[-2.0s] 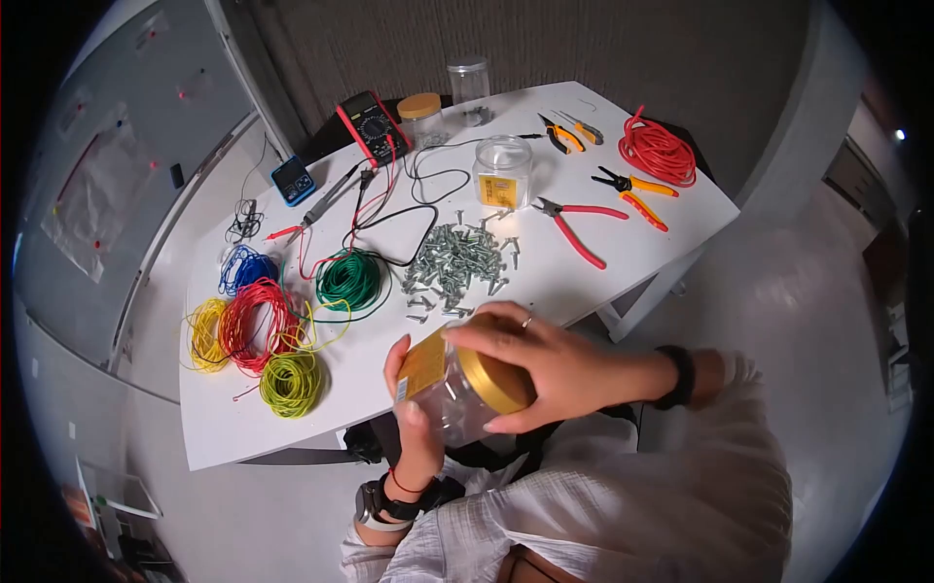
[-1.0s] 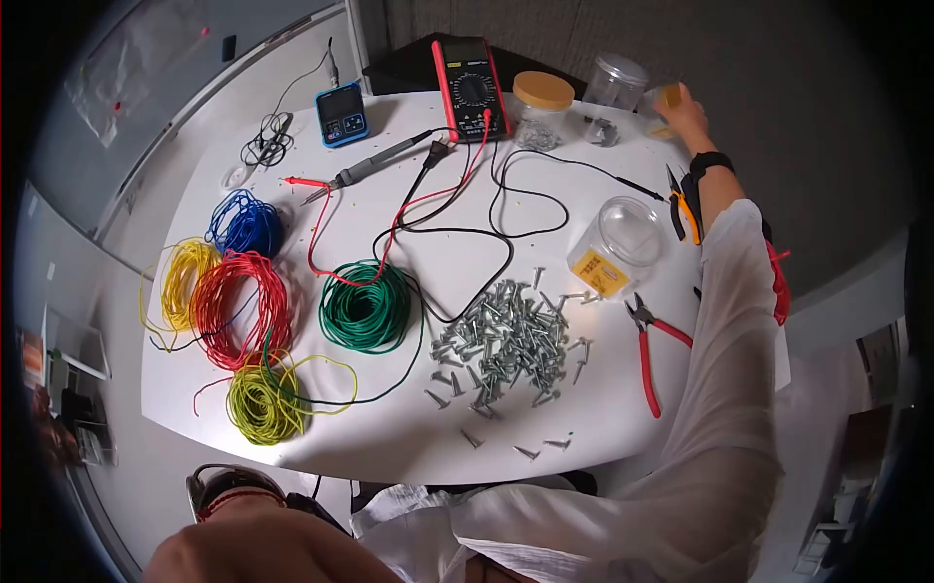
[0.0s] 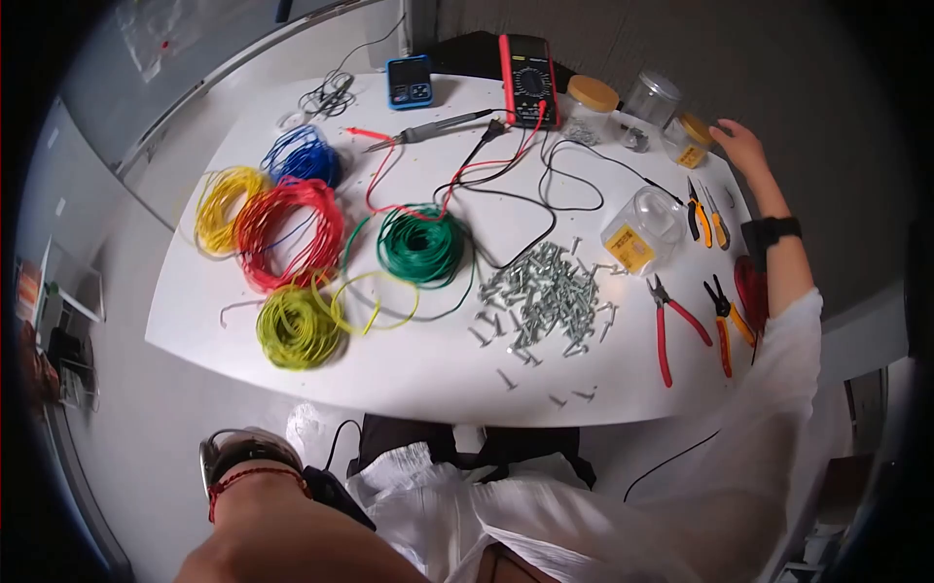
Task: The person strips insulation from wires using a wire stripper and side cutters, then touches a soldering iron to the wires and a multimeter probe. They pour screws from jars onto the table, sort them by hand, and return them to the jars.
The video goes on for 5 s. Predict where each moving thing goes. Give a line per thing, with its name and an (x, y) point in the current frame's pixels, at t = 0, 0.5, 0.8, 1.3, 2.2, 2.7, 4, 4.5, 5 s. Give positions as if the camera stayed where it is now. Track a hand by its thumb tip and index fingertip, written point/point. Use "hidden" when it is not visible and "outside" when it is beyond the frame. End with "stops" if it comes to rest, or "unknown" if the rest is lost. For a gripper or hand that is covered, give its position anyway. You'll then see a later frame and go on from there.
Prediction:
handful of silver screws: hidden hidden hidden hidden hidden (486, 474) (482, 470) (463, 462) (460, 464)
right hand: (709, 129)/(717, 122) (675, 333)/(683, 302) (617, 358)/(617, 345) (626, 348)/(632, 333) (561, 399)/(562, 393) (500, 476)/(488, 464) (496, 474)/(492, 462) (547, 359)/(543, 344) (552, 357)/(550, 353)

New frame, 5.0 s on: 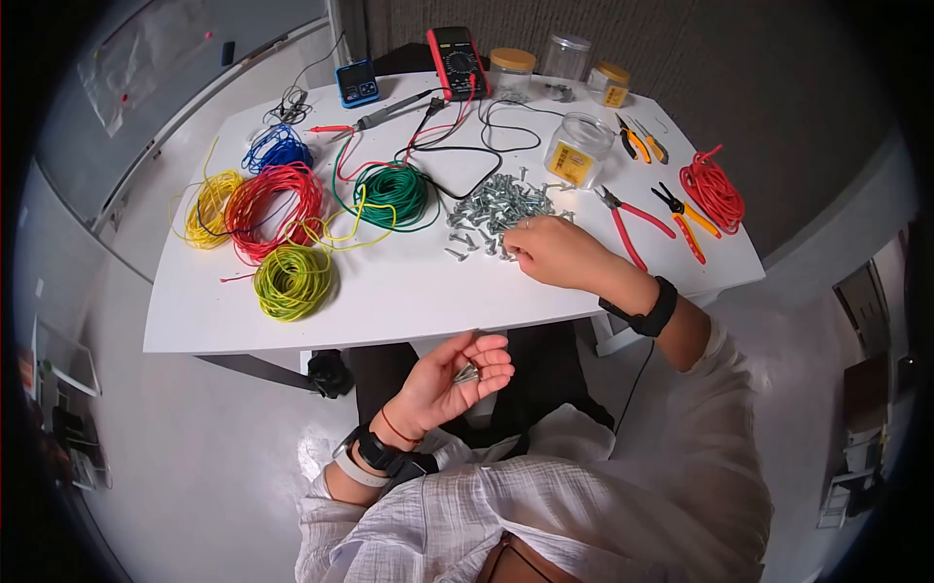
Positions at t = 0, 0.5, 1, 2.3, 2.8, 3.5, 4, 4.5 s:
handful of silver screws: (466, 375) (465, 374) (464, 376) (467, 354) (465, 357) (465, 347) (456, 352) (460, 358)
left hand: (463, 332)/(501, 342) (450, 321)/(511, 327) (445, 322)/(507, 327) (473, 317)/(492, 331) (469, 320)/(495, 332) (462, 311)/(491, 312) (460, 319)/(486, 317) (464, 324)/(491, 326)
right hand: (524, 253)/(521, 250) (538, 262)/(533, 257) (533, 272)/(530, 259) (502, 251)/(507, 239) (520, 254)/(521, 249) (495, 248)/(493, 237) (500, 252)/(495, 243) (515, 262)/(511, 257)

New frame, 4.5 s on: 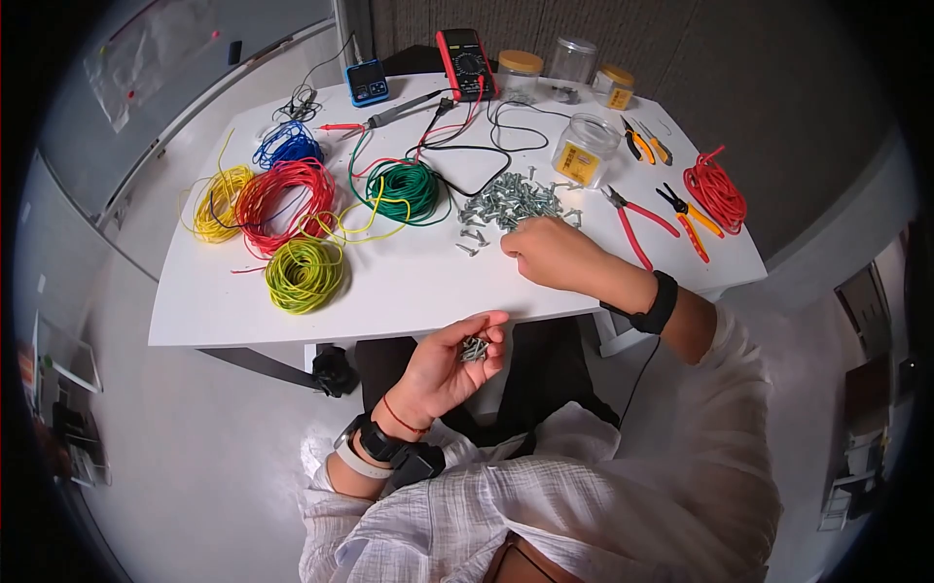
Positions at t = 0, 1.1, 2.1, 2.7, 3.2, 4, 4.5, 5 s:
handful of silver screws: (473, 350) (465, 342) (461, 324) (490, 306) (498, 305) (498, 305) hidden hidden
left hand: (477, 317)/(503, 319) (473, 304)/(487, 317) (448, 292)/(482, 283) (475, 267)/(508, 274) (478, 269)/(520, 265) (469, 267)/(514, 258) (493, 231)/(496, 220) (495, 235)/(509, 218)
right hand: (525, 258)/(521, 253) (494, 252)/(489, 237) (517, 240)/(515, 232) (509, 308)/(498, 294) (525, 282)/(517, 278) (527, 298)/(512, 285) (559, 248)/(558, 239) (559, 239)/(555, 231)

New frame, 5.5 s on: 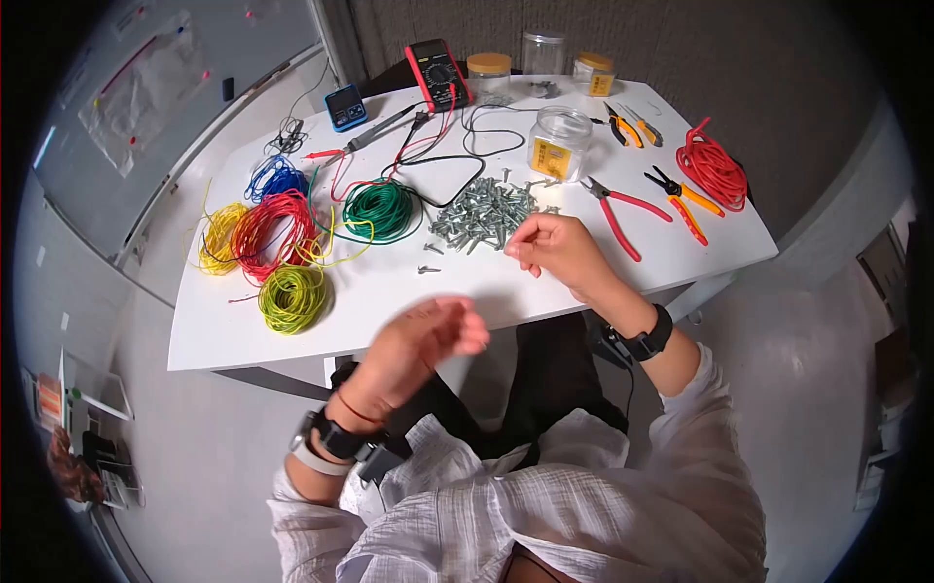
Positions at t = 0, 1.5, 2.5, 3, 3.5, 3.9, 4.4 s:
handful of silver screws: hidden (436, 366) (421, 334) (419, 333) (427, 313) (409, 304) (404, 305)
left hand: (443, 306)/(472, 305) (442, 337)/(462, 317) (415, 291)/(442, 282) (409, 292)/(434, 284) (422, 275)/(451, 269) (402, 274)/(413, 269) (393, 274)/(411, 268)
right hand: (512, 249)/(512, 248) (451, 258)/(451, 244) (445, 229)/(444, 216) (481, 243)/(470, 238) (448, 261)/(439, 248) (463, 236)/(453, 227) (474, 238)/(470, 233)

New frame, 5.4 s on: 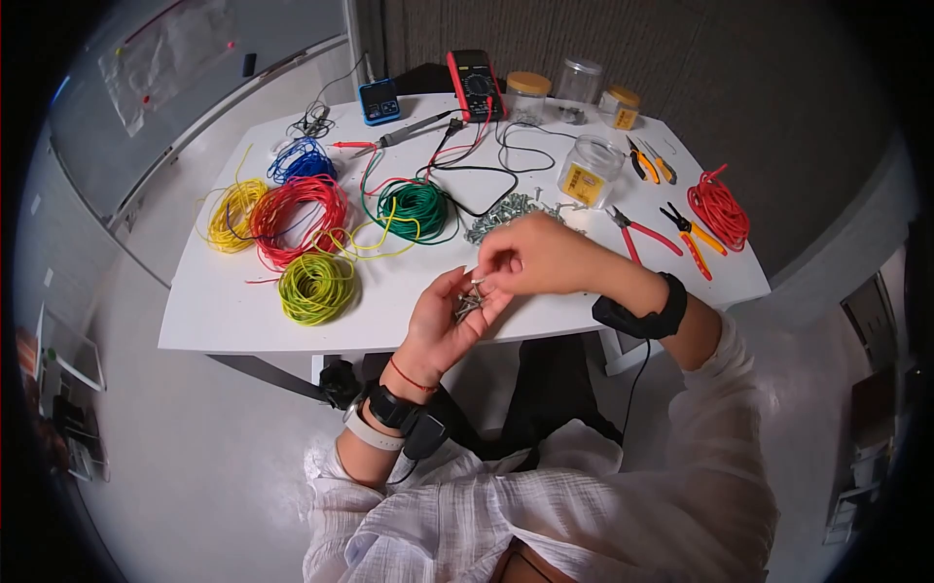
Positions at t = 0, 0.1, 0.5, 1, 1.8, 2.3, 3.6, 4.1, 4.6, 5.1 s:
handful of silver screws: (467, 305) (467, 305) (427, 312) (424, 313) (429, 307) (456, 296) (433, 291) (424, 292) (423, 292) (493, 322)
left hand: (464, 269)/(487, 267) (464, 269)/(487, 268) (435, 265)/(439, 270) (422, 266)/(432, 271) (427, 270)/(442, 270) (448, 263)/(465, 261) (437, 256)/(448, 255) (423, 247)/(432, 259) (424, 248)/(432, 258) (495, 281)/(513, 287)
right hand: (491, 281)/(489, 267) (486, 303)/(484, 284) (491, 247)/(490, 244) (495, 251)/(491, 243) (491, 264)/(486, 260) (480, 253)/(469, 238) (478, 218)/(476, 214) (527, 415)/(523, 411) (488, 414)/(489, 413) (514, 314)/(514, 300)

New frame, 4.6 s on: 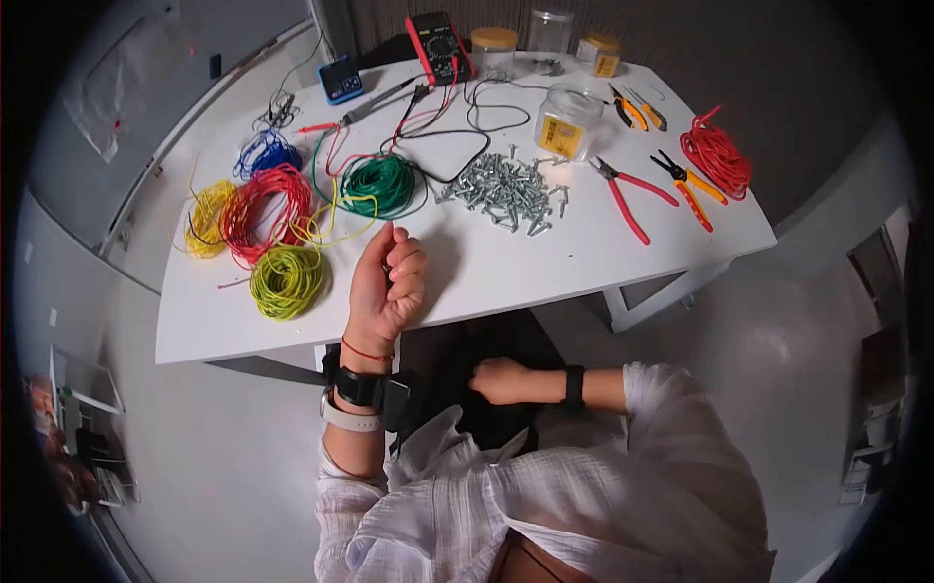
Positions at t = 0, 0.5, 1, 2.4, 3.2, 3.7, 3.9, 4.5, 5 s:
handful of silver screws: (388, 273) (466, 297) (466, 216) (445, 268) (445, 270) (452, 271) (444, 266) (446, 269) (458, 272)
left hand: (386, 225)/(392, 236) (464, 252)/(484, 257) (476, 181)/(488, 189) (451, 226)/(457, 232) (447, 230)/(459, 240) (450, 229)/(474, 231) (447, 231)/(459, 236) (446, 233)/(460, 240) (451, 228)/(472, 228)
right hand: (485, 388)/(486, 386) (482, 289)/(480, 273) (558, 233)/(548, 222) (531, 227)/(530, 220) (519, 230)/(520, 224) (464, 249)/(460, 230) (504, 197)/(512, 189) (528, 216)/(535, 215) (464, 248)/(473, 226)

